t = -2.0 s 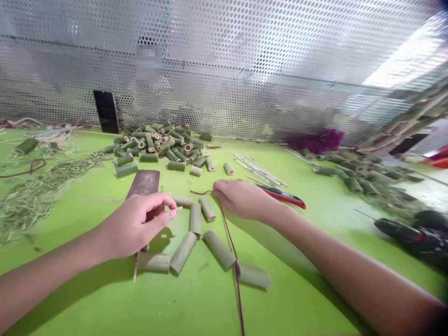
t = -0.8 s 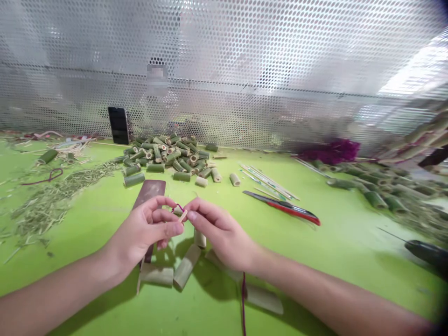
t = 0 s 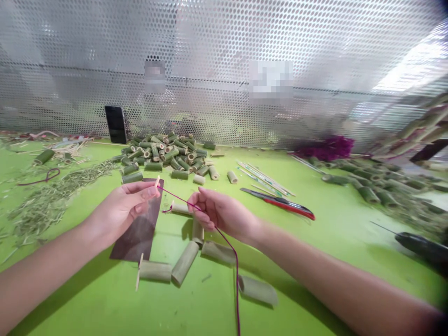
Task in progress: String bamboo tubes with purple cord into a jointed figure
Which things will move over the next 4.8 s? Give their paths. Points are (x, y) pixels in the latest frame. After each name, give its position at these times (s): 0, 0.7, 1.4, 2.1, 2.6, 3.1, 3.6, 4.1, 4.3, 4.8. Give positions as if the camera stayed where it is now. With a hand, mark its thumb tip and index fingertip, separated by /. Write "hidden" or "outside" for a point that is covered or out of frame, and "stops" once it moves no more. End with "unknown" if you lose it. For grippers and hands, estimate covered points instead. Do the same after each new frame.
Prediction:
long purple cord: (231, 246) (229, 247) (231, 248) (235, 291) (237, 276) (235, 288) (236, 282) stops
short thin bamboo stick: (158, 182) (168, 194) (163, 186) (188, 226) (190, 211) (180, 219) (186, 218) (181, 218) (182, 216) (183, 214)
left hand: (159, 192)/(156, 185) (168, 204)/(162, 199) (165, 195)/(161, 192) (188, 230)/(191, 231) (151, 190)/(156, 188) (185, 225)/(191, 226) (179, 219)/(186, 221) (178, 220)/(181, 225) (175, 218)/(177, 221) (176, 208)/(172, 216)
right hand: (195, 188)/(190, 209) (191, 190)/(185, 215) (183, 224)/(198, 223) (184, 216)/(198, 240) (191, 205)/(200, 223) (184, 221)/(184, 235) (186, 216)/(186, 233) (184, 216)/(184, 233) (187, 213)/(182, 228) (185, 217)/(178, 226)

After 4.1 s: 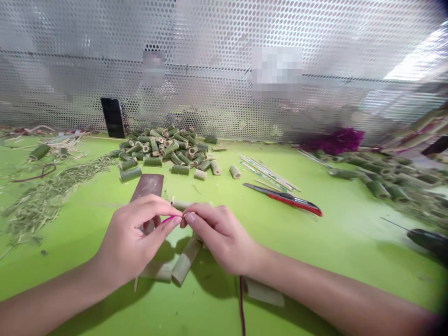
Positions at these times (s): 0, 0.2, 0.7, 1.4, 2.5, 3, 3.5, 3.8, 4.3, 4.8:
long purple cord: (241, 284) (241, 284) (242, 284) (243, 284) (241, 279) (240, 275) stops
left hand: (178, 218)/(181, 222) (174, 215)/(177, 219) (176, 205)/(171, 214) (178, 206)/(172, 218) (179, 214)/(174, 225) (180, 222)/(176, 230) (180, 221)/(178, 226) (176, 224)/(183, 235) (181, 222)/(183, 225) (185, 221)/(179, 211)
right hand: (185, 213)/(185, 231) (187, 210)/(183, 225) (185, 214)/(178, 224) (183, 205)/(182, 223) (184, 213)/(185, 226) (181, 210)/(183, 229) (186, 212)/(184, 221) (186, 211)/(182, 222) (185, 210)/(183, 223) (181, 213)/(181, 226)

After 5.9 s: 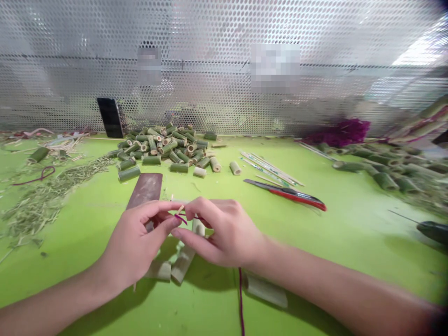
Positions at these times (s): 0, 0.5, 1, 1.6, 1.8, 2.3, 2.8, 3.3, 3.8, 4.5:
long purple cord: (240, 274) (241, 273) (240, 273) (241, 268) (241, 267) (240, 268) (240, 264) (241, 271) (240, 270) (243, 269)
short thin bamboo stick: (180, 210) (179, 216) (171, 203) (166, 201) (166, 201) (169, 203) (172, 210) (174, 211) (171, 208) (179, 213)
left hand: (182, 216)/(186, 210) (187, 216)/(182, 219) (179, 211)/(175, 217) (174, 201)/(172, 205) (174, 203)/(172, 206) (177, 207)/(174, 207) (180, 211)/(174, 188) (182, 213)/(174, 202) (179, 212)/(171, 202) (177, 221)/(184, 213)
right hand: (175, 229)/(186, 221) (182, 222)/(184, 226) (191, 222)/(192, 231) (191, 216)/(193, 222) (190, 218)/(192, 224) (184, 222)/(185, 223) (181, 202)/(185, 207) (179, 209)/(181, 219) (181, 214)/(176, 221) (175, 220)/(183, 222)

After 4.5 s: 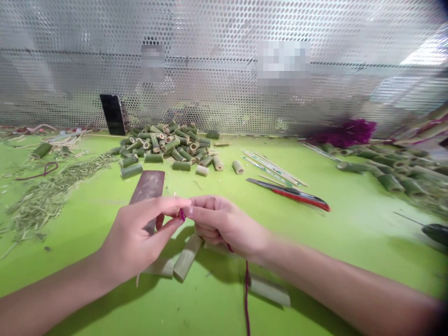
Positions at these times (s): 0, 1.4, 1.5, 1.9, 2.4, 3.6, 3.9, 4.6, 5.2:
long purple cord: (247, 267) (242, 247) (243, 248) (244, 259) (244, 266) (244, 265) (244, 260) (243, 272) (244, 274)
short thin bamboo stick: (183, 211) (182, 194) (177, 195) (177, 205) (180, 206) (188, 216) (180, 209) (177, 218) (175, 225)
left hand: (180, 218)/(188, 210) (165, 199)/(164, 206) (163, 196)/(162, 204) (164, 195)/(164, 198) (168, 200)/(174, 196) (174, 218)/(163, 242) (173, 208)/(169, 227) (178, 223)/(177, 236) (187, 225)/(190, 227)
right hand: (179, 218)/(187, 220) (193, 186)/(202, 199) (191, 188)/(199, 201) (183, 199)/(187, 211) (180, 209)/(181, 220) (181, 212)/(186, 221) (188, 196)/(184, 207) (181, 220)/(180, 220) (181, 230)/(179, 232)

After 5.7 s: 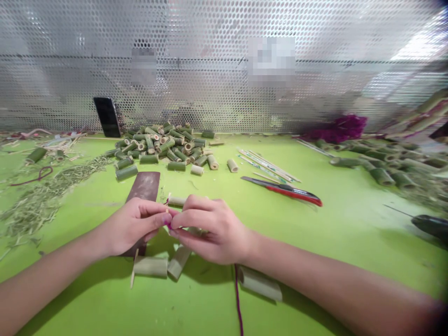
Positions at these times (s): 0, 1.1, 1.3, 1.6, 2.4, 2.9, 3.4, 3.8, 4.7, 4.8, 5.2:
long purple cord: (236, 271) (234, 268) (234, 271) (234, 268) (234, 268) (233, 265) (233, 266) (234, 267) (234, 257) (234, 257) (234, 246)
short thin bamboo stick: (167, 216) (165, 229) (167, 230) (169, 224) (170, 211) (172, 215) hidden hidden hidden hidden (179, 211)
left hand: (176, 218)/(177, 231) (176, 223)/(176, 217) (177, 223)/(177, 218) (177, 216)/(175, 207) (173, 207)/(172, 204) (173, 208)/(174, 209) (174, 209)/(174, 208) (169, 209)/(173, 211) (170, 214)/(183, 212) (169, 213)/(183, 217) (163, 201)/(167, 207)
right hand: (174, 230)/(170, 229) (177, 231)/(171, 228) (179, 231)/(172, 231) (179, 219)/(174, 218) (179, 217)/(176, 218) (181, 208)/(180, 210) (177, 208)/(171, 211) (175, 208)/(172, 214) (168, 209)/(173, 216) (169, 210)/(174, 216) (171, 205)/(173, 213)

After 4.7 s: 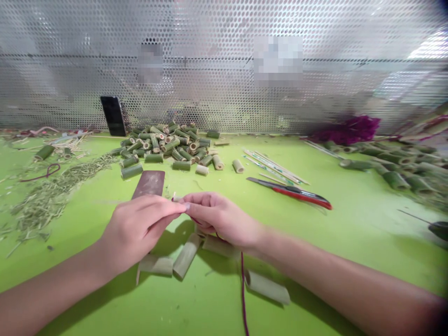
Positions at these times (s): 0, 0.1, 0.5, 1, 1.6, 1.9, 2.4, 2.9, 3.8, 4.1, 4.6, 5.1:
long purple cord: (242, 259) (242, 259) (241, 248) (240, 243) (241, 248) (242, 254) (242, 258) (246, 277) (246, 264) (242, 254) (242, 260) (247, 299)
short thin bamboo stick: hidden hidden (185, 210) (180, 199) (186, 204) (182, 209) (175, 214) (175, 217) (184, 204) (182, 198) (219, 207) (204, 240)
left hand: (177, 213)/(189, 212) (175, 213)/(189, 217) (169, 200)/(173, 207) (166, 189)/(164, 199) (177, 203)/(176, 205) (176, 203)/(178, 223) (178, 204)/(168, 226) (175, 209)/(161, 233) (164, 193)/(157, 221) (157, 181)/(153, 204) (161, 182)/(156, 195) (205, 243)/(203, 232)
right hand: (175, 209)/(179, 216) (176, 210)/(180, 215) (178, 205)/(179, 212) (182, 197)/(182, 207) (186, 197)/(188, 207) (182, 201)/(184, 211) (173, 212)/(181, 222) (185, 215)/(208, 232) (194, 209)/(207, 220) (197, 197)/(211, 207) (216, 192)/(230, 204) (207, 232)/(220, 248)

